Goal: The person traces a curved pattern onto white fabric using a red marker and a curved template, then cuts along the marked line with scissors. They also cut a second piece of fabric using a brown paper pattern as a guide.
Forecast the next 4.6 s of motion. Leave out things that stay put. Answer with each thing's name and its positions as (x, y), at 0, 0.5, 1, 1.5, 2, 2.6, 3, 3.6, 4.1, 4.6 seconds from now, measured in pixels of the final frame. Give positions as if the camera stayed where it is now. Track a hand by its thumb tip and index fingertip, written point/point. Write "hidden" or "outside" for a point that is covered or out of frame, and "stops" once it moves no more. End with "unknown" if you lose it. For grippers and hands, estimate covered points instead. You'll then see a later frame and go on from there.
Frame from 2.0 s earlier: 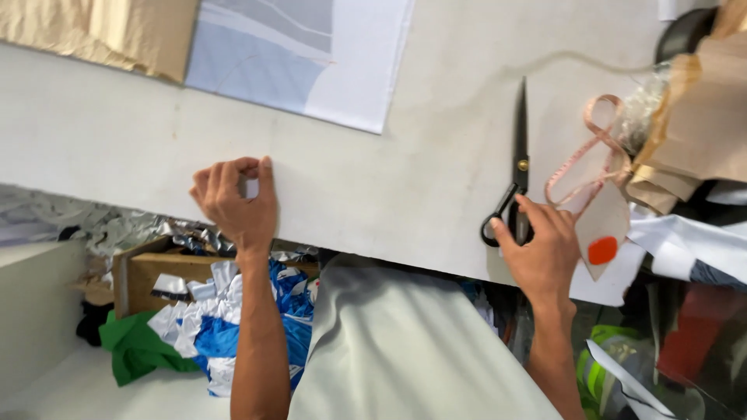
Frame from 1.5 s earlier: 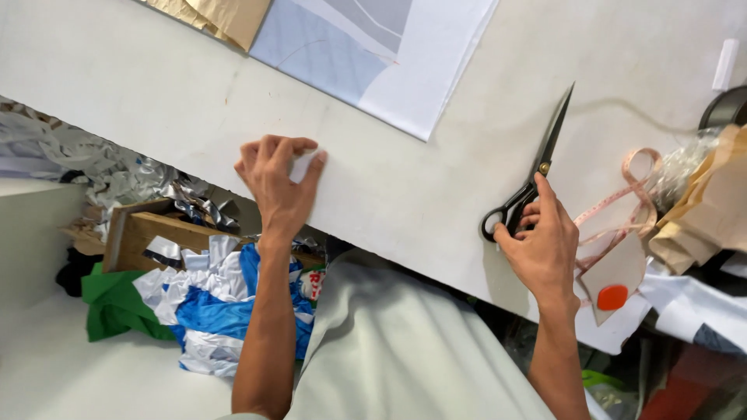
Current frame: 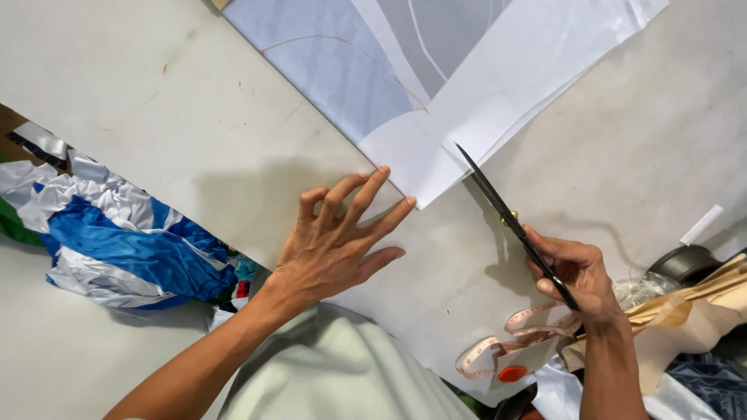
black tailor's scissors: (510, 219) (507, 211) (504, 202) (499, 191) (496, 180) (495, 165) (492, 160) (490, 154) (485, 145) (482, 137)
left hand: (401, 249)/(411, 201) (396, 250)/(406, 199) (398, 248)/(406, 197) (396, 249)/(404, 198) (394, 249)/(402, 197) (393, 247)/(399, 197) (391, 245)/(397, 197) (390, 247)/(395, 197) stops
right hand: (539, 287)/(530, 232) (539, 281)/(526, 223) (539, 270)/(524, 212) (532, 257)/(519, 200) (530, 247)/(517, 190) (536, 232)/(517, 173) (533, 228)/(514, 169) (530, 222)/(512, 162) (528, 215)/(511, 153) (529, 207)/(510, 143)

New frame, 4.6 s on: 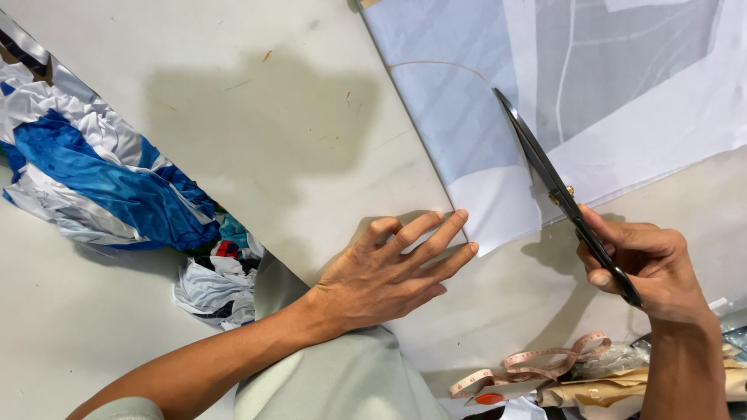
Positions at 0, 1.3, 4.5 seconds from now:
black tailor's scissors: (561, 195) (579, 172) hidden
left hand: (439, 284)/(471, 245) (444, 257)/(466, 237) (431, 242)/(458, 226)
right hand: (592, 282)/(590, 211) (623, 253)/(609, 178) unknown

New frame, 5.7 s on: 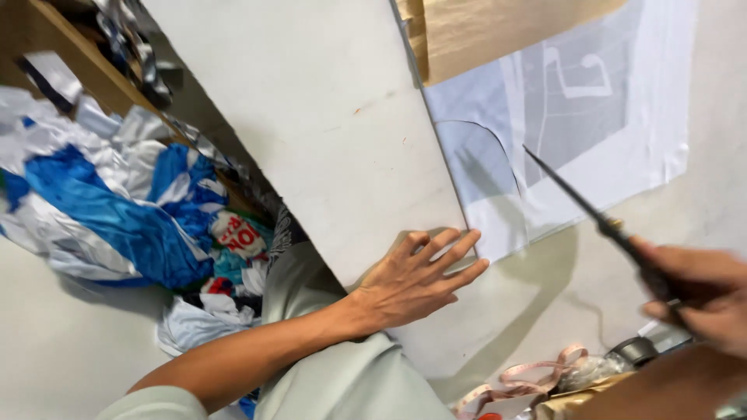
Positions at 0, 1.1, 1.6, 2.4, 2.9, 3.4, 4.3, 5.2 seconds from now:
black tailor's scissors: (610, 228) (357, 227) (351, 182) (347, 175) (366, 171) (364, 164) (369, 153) (389, 142)
left hand: (449, 293)/(483, 263) (422, 98)/(430, 105) (419, 99)/(431, 108) (418, 103)/(431, 111) (425, 106)/(437, 116) (423, 105)/(434, 116) (423, 110)/(438, 118) (419, 113)/(432, 120)
right hand: (623, 325)/(628, 259) (266, 274)/(325, 256) (251, 213)/(311, 209) (233, 195)/(300, 196) (252, 192)/(316, 193) (245, 180)/(314, 186) (253, 155)/(310, 170) (270, 134)/(325, 157)

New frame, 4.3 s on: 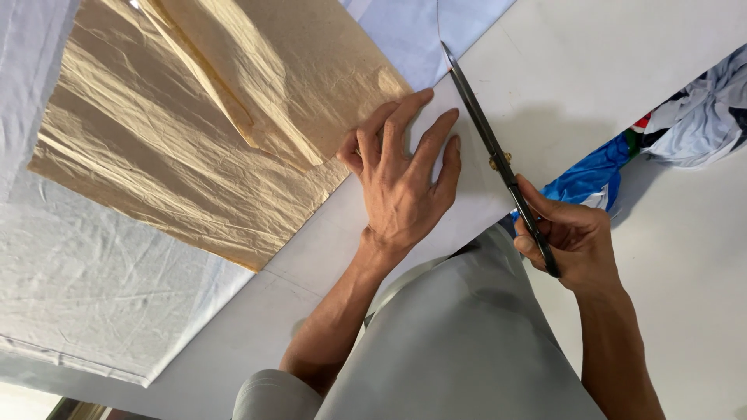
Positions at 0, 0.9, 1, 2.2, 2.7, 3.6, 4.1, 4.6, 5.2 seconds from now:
black tailor's scissors: (501, 161) (489, 157) (488, 155) (529, 155) (671, 193) outside outside outside outside
brown paper pattern: (216, 123) (216, 123) (216, 123) (216, 123) (216, 123) (216, 123) (216, 123) (216, 123) (278, 83)
black ring weight: hidden hidden hidden hidden hidden hidden hidden (240, 51) (286, 48)
curved blue and white fabric scrap: (469, 16) (469, 16) (469, 16) (557, 10) outside (583, 125) hidden hidden hidden
left hand: (450, 130)/(455, 116) (452, 128)/(457, 116) (453, 128)/(458, 116) (463, 138)/(470, 126) (499, 156)/(520, 158) (571, 194)/(564, 194) (302, 209)/(265, 200) (284, 119)/(269, 97) outside
right hand: (513, 242)/(518, 182) (496, 241)/(505, 178) (493, 239)/(502, 177) (519, 235)/(537, 177) (611, 255)/(655, 207) outside outside outside outside

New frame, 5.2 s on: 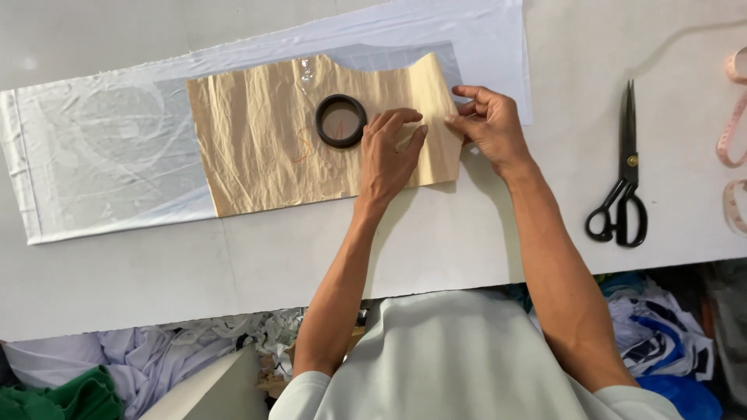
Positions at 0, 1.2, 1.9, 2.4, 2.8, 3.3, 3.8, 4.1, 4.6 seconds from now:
left hand: (424, 126)/(420, 116) (430, 109)/(433, 95) (449, 110)/(446, 96) (463, 113)/(454, 91) (465, 116)/(456, 92) (473, 121)/(460, 91) stops
right hand: (443, 118)/(451, 92) (444, 98)/(448, 101) (455, 100)/(458, 73) (461, 103)/(465, 91) (474, 110)/(475, 102) (522, 146)/(525, 141) (606, 205)/(624, 193) (603, 206)/(621, 194) (614, 226)/(635, 187)

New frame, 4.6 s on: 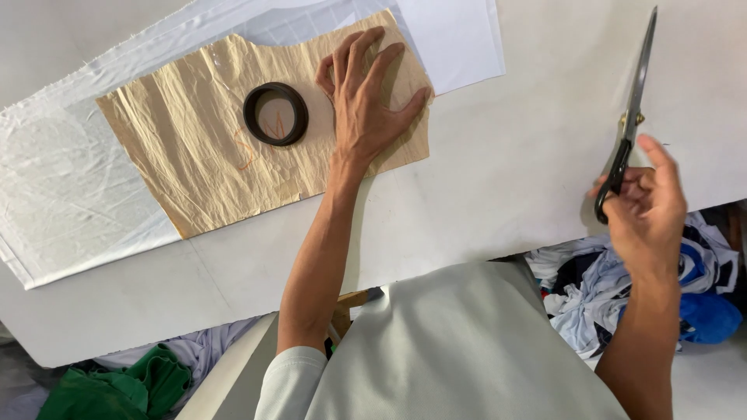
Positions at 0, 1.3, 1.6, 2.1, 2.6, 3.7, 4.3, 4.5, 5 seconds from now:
black tailor's scissors: (631, 120) (467, 162) (468, 165) (463, 152) (462, 143) (457, 127) (451, 113) stops
left hand: (425, 91)/(402, 52) (422, 85)/(397, 52) (422, 84)/(396, 50) (421, 85)/(394, 52) (421, 87)/(395, 51) (420, 87)/(396, 48) (421, 82)/(392, 38) stops
right hand: (608, 193)/(636, 141) (484, 228)/(487, 179) (485, 229)/(488, 182) (481, 215)/(484, 169) (481, 209)/(483, 161) (481, 195)/(478, 144) (487, 175)/(478, 136) (468, 181)/(471, 138) (475, 180)/(473, 140)

